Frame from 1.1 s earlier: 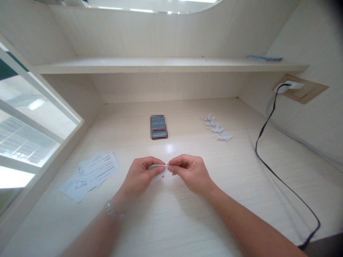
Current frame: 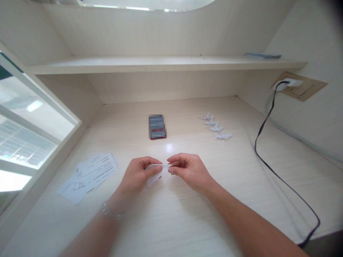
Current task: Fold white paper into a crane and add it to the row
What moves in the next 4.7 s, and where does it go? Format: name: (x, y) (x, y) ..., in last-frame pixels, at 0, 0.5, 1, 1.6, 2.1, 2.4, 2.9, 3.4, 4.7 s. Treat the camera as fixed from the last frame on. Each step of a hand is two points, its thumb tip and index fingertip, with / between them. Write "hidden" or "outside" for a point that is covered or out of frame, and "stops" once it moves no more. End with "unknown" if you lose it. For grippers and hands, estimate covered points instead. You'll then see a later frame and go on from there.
left hand: (163, 167)/(163, 167) (166, 169)/(166, 170) (166, 169)/(166, 168) (164, 166)/(162, 161) (164, 168)/(161, 159) (164, 166)/(163, 161) (165, 167)/(166, 168) (165, 168)/(166, 171) (161, 164)/(162, 168)
right hand: (168, 172)/(167, 162) (166, 169)/(165, 168) (164, 169)/(167, 171) (165, 169)/(168, 173) (166, 168)/(168, 171) (166, 167)/(169, 169) (165, 169)/(168, 171) stops

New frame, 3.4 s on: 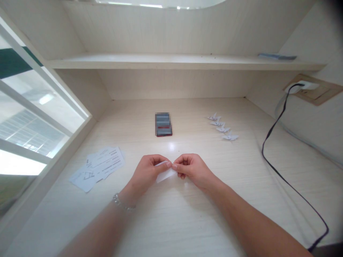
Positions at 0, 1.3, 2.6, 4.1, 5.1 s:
white folded origami paper: (166, 173) (167, 168) (165, 165) (171, 170) (171, 170)
left hand: (172, 164)/(172, 167) (168, 160)/(169, 164) (164, 156)/(164, 159) (170, 164)/(172, 166) (170, 162)/(170, 165)
right hand: (172, 167)/(174, 168) (174, 165)/(175, 169) (176, 160)/(178, 165) (178, 168)/(177, 171) (179, 169)/(178, 171)

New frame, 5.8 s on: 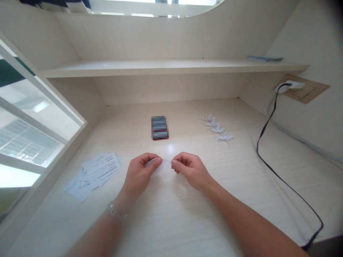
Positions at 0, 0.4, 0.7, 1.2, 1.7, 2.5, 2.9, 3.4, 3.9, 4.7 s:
white folded origami paper: (166, 165) (163, 184) (172, 172) (169, 178) (167, 172) (163, 169) (168, 163) (168, 171) (167, 175) (166, 176)
left hand: (161, 160)/(161, 161) (167, 171)/(169, 175) (158, 171)/(160, 174) (163, 171)/(165, 174) (166, 165)/(166, 167) (158, 157)/(162, 157) (166, 166)/(166, 162) (165, 167)/(168, 163) (166, 168)/(168, 165) (167, 166)/(165, 161)
right hand: (173, 163)/(173, 167) (172, 169)/(172, 173) (183, 156)/(184, 160) (179, 162)/(178, 166) (176, 165)/(174, 167) (175, 162)/(175, 159) (177, 154)/(175, 159) (172, 165)/(169, 162) (171, 168)/(169, 167) (168, 170)/(170, 169)

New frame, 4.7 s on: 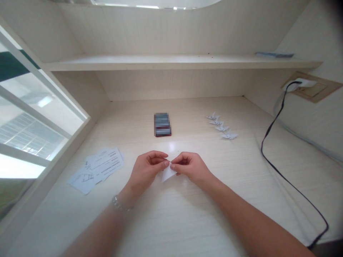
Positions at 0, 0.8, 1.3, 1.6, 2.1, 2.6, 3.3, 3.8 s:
white folded origami paper: (169, 173) (167, 172) (165, 171) (165, 170) (165, 167) (166, 169) (167, 162) (167, 161)

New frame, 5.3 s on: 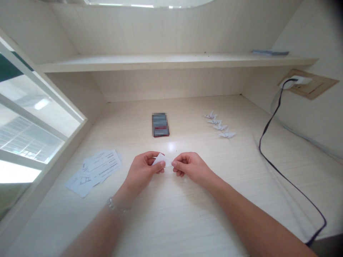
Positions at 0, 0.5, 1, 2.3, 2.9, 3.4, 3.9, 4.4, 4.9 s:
white folded origami paper: (163, 161) (161, 160) (162, 160) (161, 157) (162, 160) (165, 163) (170, 166) (174, 171) (175, 173)
left hand: (167, 163)/(166, 159) (164, 161)/(163, 155) (165, 161)/(164, 156) (162, 159)/(160, 155) (167, 162)/(165, 158) (172, 166)/(170, 160) (170, 164)/(171, 167) (173, 168)/(173, 174) (174, 170)/(174, 177)
right hand: (171, 163)/(173, 167) (174, 157)/(176, 165) (174, 163)/(175, 169) (181, 156)/(182, 166) (177, 162)/(178, 168) (173, 162)/(175, 167) stops

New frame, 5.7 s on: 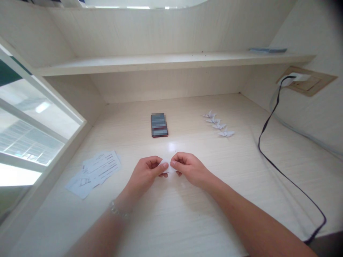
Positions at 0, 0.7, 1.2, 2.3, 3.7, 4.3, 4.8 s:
white folded origami paper: (168, 168) (162, 165) (165, 165) (163, 166) (173, 174) (174, 174) (175, 169)
left hand: (170, 165)/(169, 168) (160, 157)/(160, 162) (162, 158)/(162, 161) (161, 158)/(160, 162) (168, 169)/(171, 172) (167, 170)/(170, 172) (170, 165)/(171, 172)
right hand: (171, 163)/(173, 168) (172, 164)/(172, 167) (173, 164)/(173, 168) (173, 163)/(173, 166) (174, 160)/(175, 164) (176, 160)/(177, 163) (177, 155)/(177, 157)

